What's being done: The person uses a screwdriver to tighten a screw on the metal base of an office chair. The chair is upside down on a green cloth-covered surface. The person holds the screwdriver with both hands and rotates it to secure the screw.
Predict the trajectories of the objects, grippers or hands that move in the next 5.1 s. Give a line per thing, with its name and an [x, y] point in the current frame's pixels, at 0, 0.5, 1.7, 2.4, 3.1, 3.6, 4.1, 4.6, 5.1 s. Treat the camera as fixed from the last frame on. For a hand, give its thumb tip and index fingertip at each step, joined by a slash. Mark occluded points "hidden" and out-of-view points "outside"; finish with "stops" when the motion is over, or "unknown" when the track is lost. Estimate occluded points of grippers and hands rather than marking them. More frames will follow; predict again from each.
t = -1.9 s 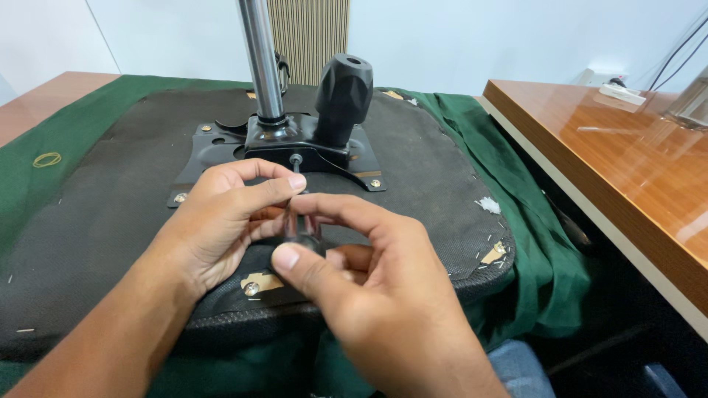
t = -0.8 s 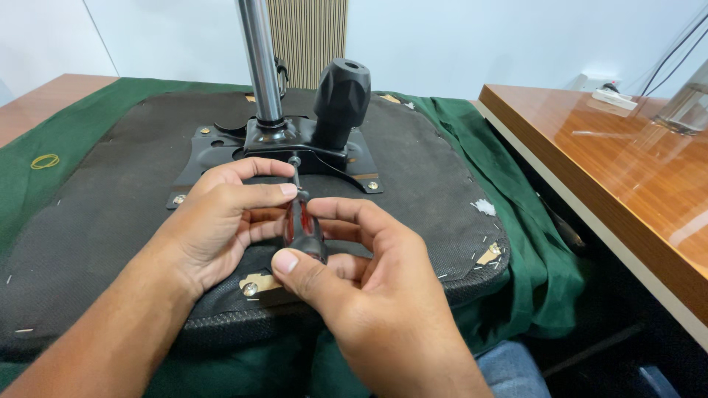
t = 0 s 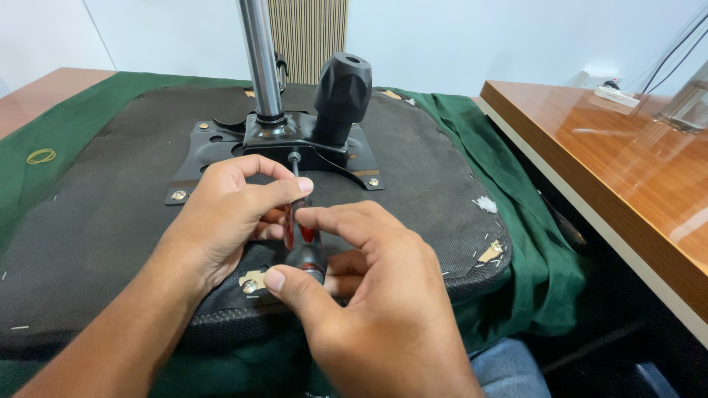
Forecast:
red and black screwdriver: [301, 232] [305, 215] [299, 222] [302, 230] [295, 224] [303, 227] [292, 230] [305, 224] [296, 233]
left hand: [304, 183]/[295, 185] [300, 178]/[298, 178] [287, 185]/[293, 174] [295, 179]/[295, 177] [299, 183]/[293, 185] [294, 181]/[298, 175] [296, 174]/[292, 179] [288, 179]/[295, 174] [293, 169]/[288, 176]
right hand: [276, 283]/[294, 229] [283, 253]/[286, 235] [293, 262]/[294, 221] [259, 277]/[279, 215] [254, 317]/[267, 256] [273, 274]/[299, 216] [255, 298]/[277, 213] [268, 264]/[295, 208] [260, 282]/[266, 217]

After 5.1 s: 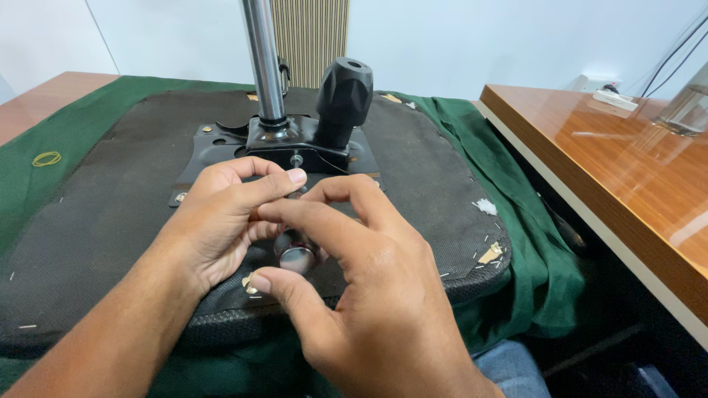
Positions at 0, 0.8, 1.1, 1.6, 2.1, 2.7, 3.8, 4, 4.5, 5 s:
red and black screwdriver: [297, 234] [298, 216] [298, 220] [300, 221] [311, 239] [304, 216] [296, 226] [291, 222] [287, 231] [296, 230]
right hand: [261, 282]/[267, 218] [262, 300]/[247, 252] [271, 283]/[256, 259] [256, 291]/[259, 245] [271, 272]/[270, 234] [286, 277]/[259, 242] [260, 293]/[267, 245] [245, 298]/[263, 252] [258, 290]/[241, 260] [263, 278]/[280, 240]

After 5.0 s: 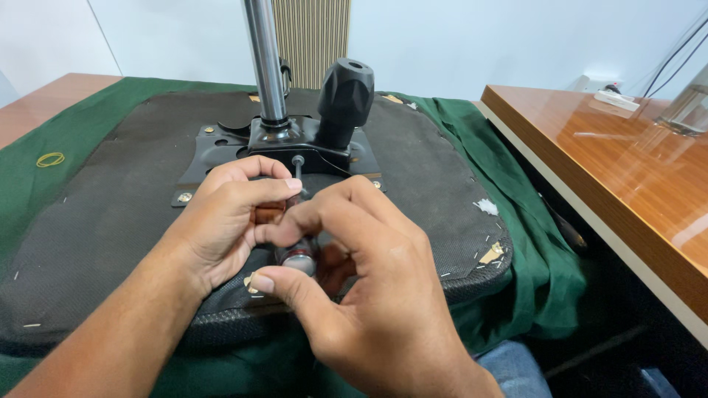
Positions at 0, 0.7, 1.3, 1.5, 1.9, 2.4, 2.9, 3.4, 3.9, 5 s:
red and black screwdriver: [298, 230] [305, 223] [300, 241] [293, 251] [286, 250] [299, 243] [305, 222] [303, 223] [307, 215] [303, 215]
left hand: [293, 180]/[289, 180] [289, 174]/[292, 177] [295, 183]/[281, 188] [303, 193]/[275, 195] [314, 191]/[283, 193] [293, 196]/[288, 194] [304, 162]/[310, 178] [295, 189]/[308, 187] [298, 186]/[311, 179] [292, 189]/[303, 177]
right hand: [265, 277]/[281, 240] [286, 254]/[289, 222] [268, 288]/[267, 244] [251, 317]/[270, 251] [241, 318]/[266, 244] [285, 311]/[273, 231] [287, 294]/[285, 254] [299, 283]/[282, 251] [275, 287]/[280, 244] [307, 270]/[285, 240]

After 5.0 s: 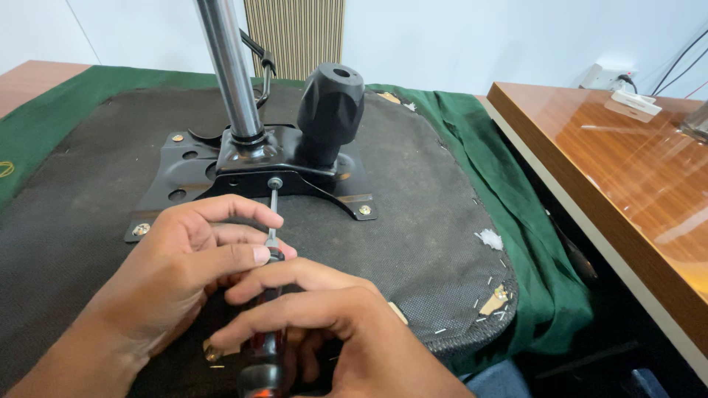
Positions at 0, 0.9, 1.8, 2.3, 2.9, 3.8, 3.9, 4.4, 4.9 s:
red and black screwdriver: [269, 296] [272, 298] [272, 301] [275, 307] [269, 296] [248, 297] [248, 298] [247, 307] [250, 304]
left hand: [261, 250]/[277, 227] [270, 244]/[283, 227] [267, 247]/[279, 225] [278, 243]/[268, 234] [267, 241]/[263, 220] [266, 237]/[263, 223] [262, 240]/[257, 229] [267, 237]/[265, 235] [280, 241]/[255, 240]
right hand: outside/[236, 355] [239, 397]/[229, 352] outside/[234, 366] outside/[225, 371] outside/[225, 364] outside/[204, 368] outside/[200, 367] outside/[206, 370] outside/[210, 379]

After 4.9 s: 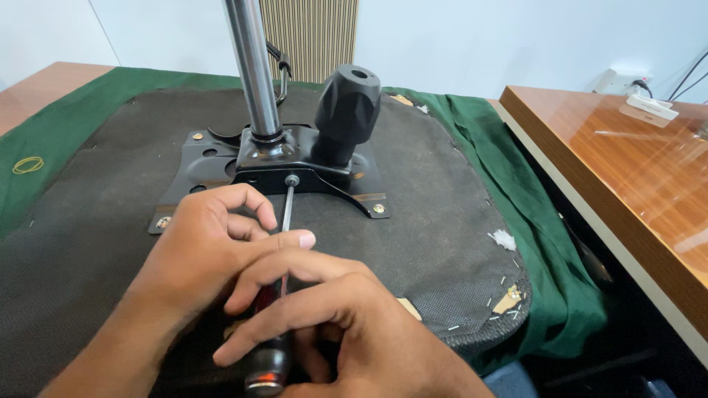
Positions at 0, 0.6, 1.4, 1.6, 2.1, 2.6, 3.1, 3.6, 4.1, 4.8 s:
red and black screwdriver: [273, 292] [283, 283] [288, 282] [281, 286] [281, 283] [279, 287] [282, 281] [286, 282] [284, 285] [282, 289]
left hand: [300, 234]/[275, 233] [280, 227]/[275, 227] [286, 230]/[269, 224] [296, 229]/[263, 229] [284, 235]/[278, 227] [304, 225]/[272, 234] [290, 232]/[273, 227] [296, 220]/[288, 230] [295, 232]/[261, 234] [286, 238]/[271, 233]
right hand: outside/[240, 358] [270, 394]/[246, 344] [266, 395]/[247, 344] outside/[253, 342] [279, 394]/[247, 347] [262, 394]/[240, 344] [271, 390]/[255, 339] [259, 391]/[246, 341] [273, 392]/[246, 341] [269, 396]/[250, 342]

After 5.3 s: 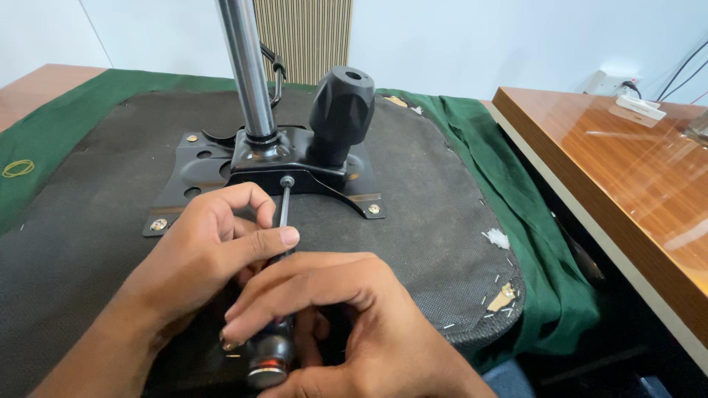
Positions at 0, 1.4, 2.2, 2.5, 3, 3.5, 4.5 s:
right hand: outside/[237, 330] outside/[226, 331] outside/[242, 339] outside/[257, 329] outside/[230, 373] outside/[231, 345] outside/[235, 354]

